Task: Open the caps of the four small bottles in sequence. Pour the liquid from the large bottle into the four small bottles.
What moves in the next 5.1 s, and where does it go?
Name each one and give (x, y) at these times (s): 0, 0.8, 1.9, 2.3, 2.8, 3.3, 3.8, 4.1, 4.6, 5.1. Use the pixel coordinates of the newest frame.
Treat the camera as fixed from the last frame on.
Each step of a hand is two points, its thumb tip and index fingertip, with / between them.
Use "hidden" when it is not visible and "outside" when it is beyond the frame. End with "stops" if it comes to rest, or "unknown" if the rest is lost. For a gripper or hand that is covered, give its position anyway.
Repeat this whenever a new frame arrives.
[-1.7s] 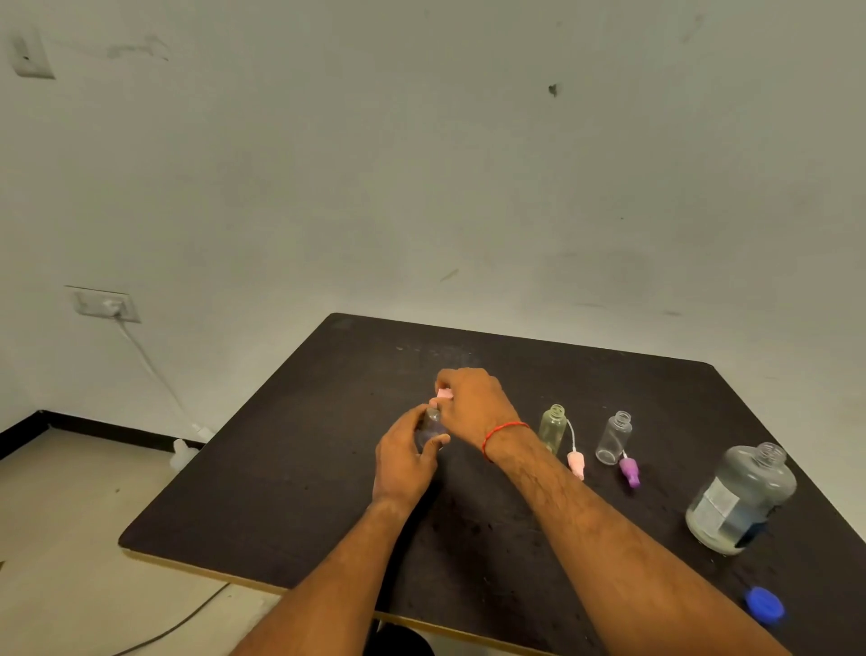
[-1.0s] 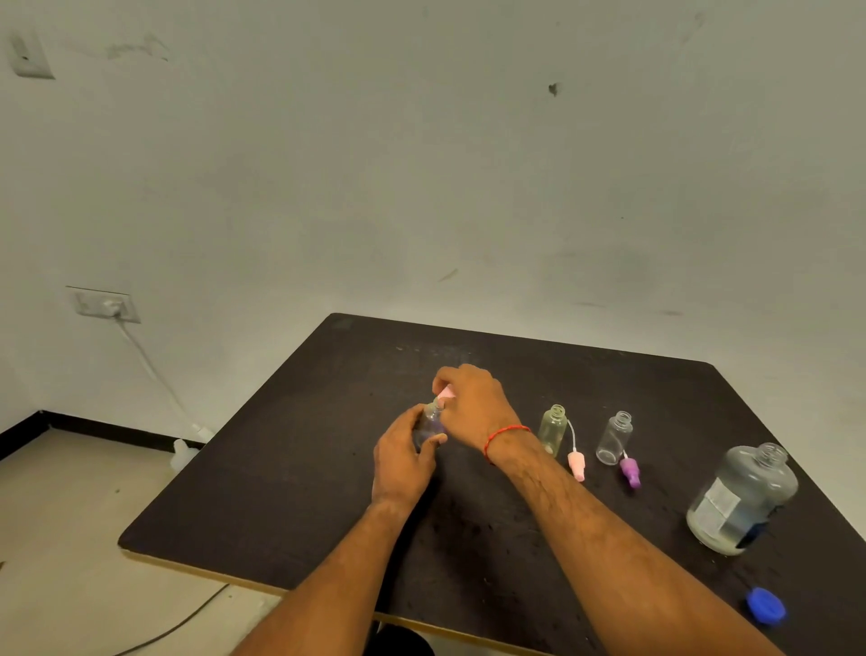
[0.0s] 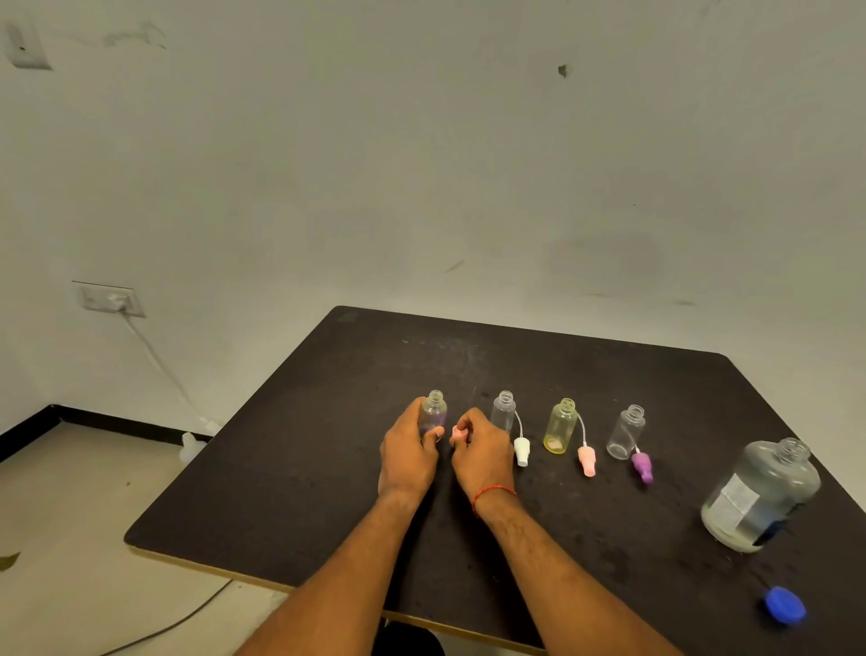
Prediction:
small clear bottle: (625, 433) (625, 433) (625, 433) (625, 433) (625, 433) (625, 433) (625, 433) (628, 428) (634, 426) (658, 423)
large clear labeled bottle: (759, 495) (759, 495) (759, 495) (759, 495) (759, 495) (759, 495) (759, 495) (761, 492) (761, 491) (754, 473)
left hand: (436, 430)/(434, 406) (427, 431)/(421, 420) (425, 431)/(417, 411) (473, 445)/(473, 450) (557, 473)/(560, 474) (642, 476)/(624, 448) (647, 447)/(601, 411) (644, 435)/(627, 419) (646, 434)/(640, 428) (676, 432)/(664, 412)
right hand: (462, 438)/(457, 437) (467, 436)/(464, 431) (480, 460)/(489, 450) (530, 472)/(540, 463) (589, 481)/(598, 464) (722, 503)/(743, 506) (749, 501)/(826, 488) (731, 490)/(797, 461) (728, 489)/(791, 464) (726, 479)/(773, 439)

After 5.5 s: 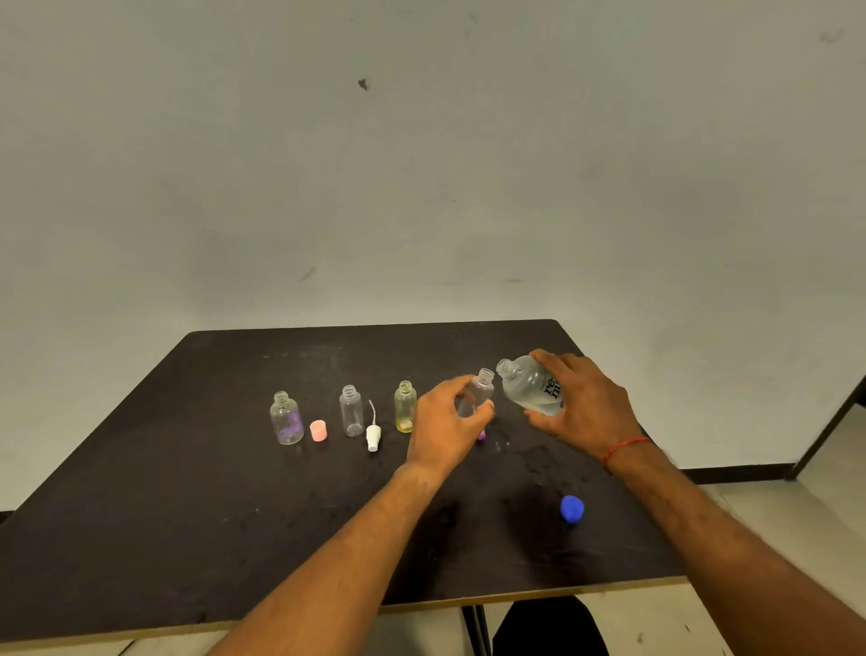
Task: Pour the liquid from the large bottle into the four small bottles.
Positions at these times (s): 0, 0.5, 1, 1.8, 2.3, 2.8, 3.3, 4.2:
large clear labeled bottle: (536, 387) (541, 388) (547, 381) (545, 376) (545, 375) (546, 373) (546, 372) (552, 395)
right hand: (525, 413)/(534, 355) (537, 417)/(534, 354) (550, 409)/(538, 345) (551, 404)/(531, 339) (552, 402)/(531, 339) (554, 401)/(531, 339) (554, 401)/(531, 338) (539, 413)/(548, 361)

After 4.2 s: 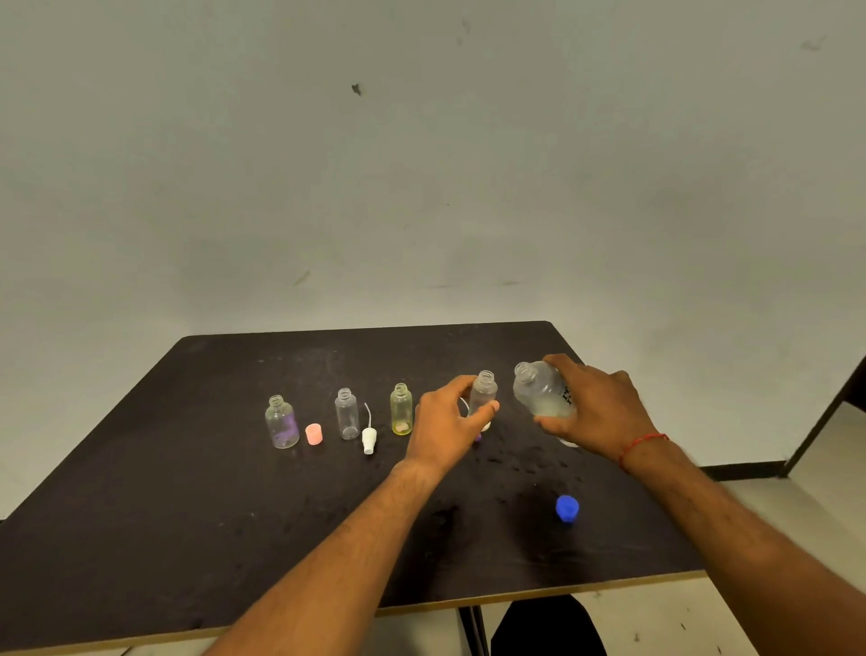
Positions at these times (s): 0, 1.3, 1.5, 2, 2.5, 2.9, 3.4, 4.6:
small yellowish bottle: (401, 410) (401, 410) (401, 410) (401, 410) (398, 396) (414, 389) (413, 396) (414, 406)
small clear bottle: (483, 396) (455, 401) stops
large clear labeled bottle: (547, 395) (538, 422) (537, 421) (506, 416) (494, 417) (480, 390) (475, 383) (480, 377)
left hand: (494, 401)/(486, 382) (464, 404)/(449, 388) (466, 398)/(439, 372) (411, 400)/(381, 380) (411, 404)/(397, 398) (429, 397)/(419, 372) (430, 404)/(425, 378) (430, 413)/(423, 383)
right hand: (534, 413)/(542, 362) (518, 434)/(545, 391) (517, 432)/(544, 389) (485, 429)/(512, 381) (472, 430)/(493, 378) (465, 422)/(471, 365) (466, 420)/(463, 354) (483, 401)/(456, 339)

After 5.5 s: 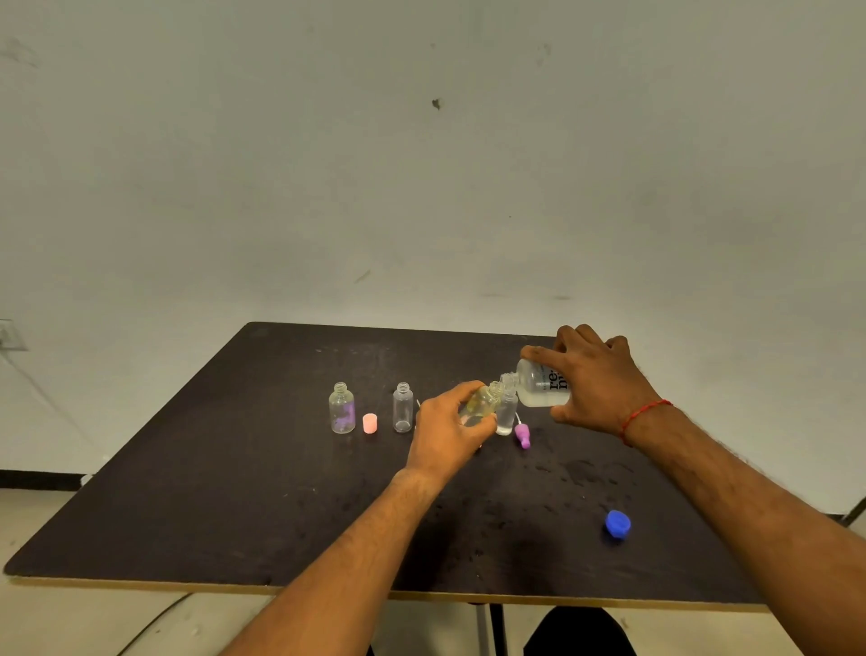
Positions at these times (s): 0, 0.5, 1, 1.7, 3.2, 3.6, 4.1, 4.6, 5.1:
small clear bottle: (403, 407) (403, 407) (403, 407) (403, 407) (404, 402) (405, 401) (399, 393) (429, 392) (435, 398)
small yellowish bottle: (480, 403) (482, 403) (479, 400) (454, 403) (454, 412) stops
large clear labeled bottle: (544, 383) (545, 384) (551, 402) (563, 438) (521, 428) (514, 429) (512, 422) (498, 389) (499, 387)
left hand: (491, 413)/(486, 385) (492, 415)/(488, 386) (489, 407)/(478, 384) (462, 410)/(450, 394) (417, 403)/(398, 389) (416, 403)/(403, 391) (410, 396)/(400, 385) (444, 396)/(431, 371) (450, 400)/(438, 371)
right hand: (547, 406)/(522, 344) (546, 409)/(527, 347) (534, 419)/(545, 373) (539, 443)/(566, 400) (498, 439)/(526, 387) (492, 438)/(519, 388) (488, 432)/(509, 380) (488, 419)/(486, 358) (491, 416)/(481, 351)

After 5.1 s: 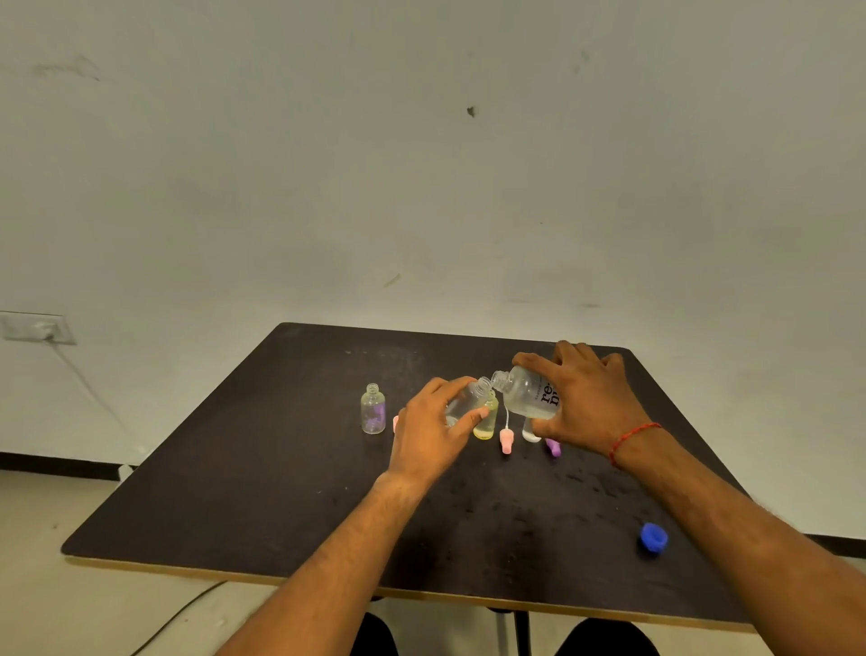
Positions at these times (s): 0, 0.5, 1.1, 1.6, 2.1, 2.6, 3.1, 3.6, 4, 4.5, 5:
small clear bottle: (468, 402) (469, 402) (462, 403) (461, 402) (463, 401) (464, 399) (444, 398) (429, 407) (428, 408) (421, 416) (421, 416)
large clear labeled bottle: (533, 392) (534, 387) (527, 381) (526, 379) (526, 377) (528, 388) (548, 428) (542, 433) (539, 435) (529, 435) (494, 434)
left hand: (483, 404)/(471, 375) (483, 407)/(471, 379) (479, 408)/(466, 379) (479, 406)/(466, 379) (480, 406)/(465, 379) (481, 407)/(470, 377) (455, 402)/(441, 382) (437, 408)/(426, 397) (435, 411)/(426, 399) (405, 404)/(406, 403) (393, 410)/(364, 389)
right hand: (525, 422)/(516, 356) (533, 412)/(509, 347) (532, 405)/(498, 346) (531, 404)/(497, 345) (532, 401)/(497, 345) (524, 414)/(510, 351) (523, 433)/(542, 380) (517, 438)/(546, 385) (513, 443)/(540, 388) (504, 444)/(530, 388) (468, 444)/(494, 386)

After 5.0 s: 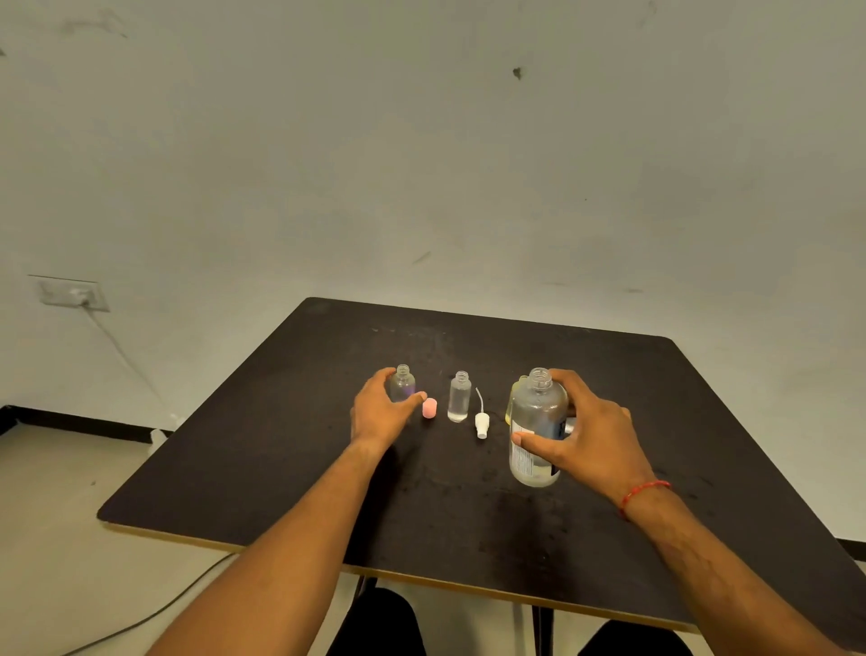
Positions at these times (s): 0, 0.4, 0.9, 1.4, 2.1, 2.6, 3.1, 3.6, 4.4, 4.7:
small bottle with purple label: (403, 387) (399, 376) (443, 384) (448, 384) stops
large clear labeled bottle: (537, 426) (525, 420) (514, 376) (521, 372) (526, 359) (526, 355) (524, 351) stops
left hand: (423, 393)/(394, 370) (415, 379)/(395, 361) (458, 394)/(440, 365) (468, 393)/(447, 354) (472, 396)/(448, 358) stops
right hand: (510, 436)/(538, 375) (498, 430)/(522, 361) (502, 405)/(501, 349) (517, 396)/(498, 333) (527, 392)/(493, 330) (548, 399)/(503, 337) (550, 390)/(499, 336) (553, 385)/(496, 334) (553, 368)/(490, 330) (544, 376)/(491, 325)

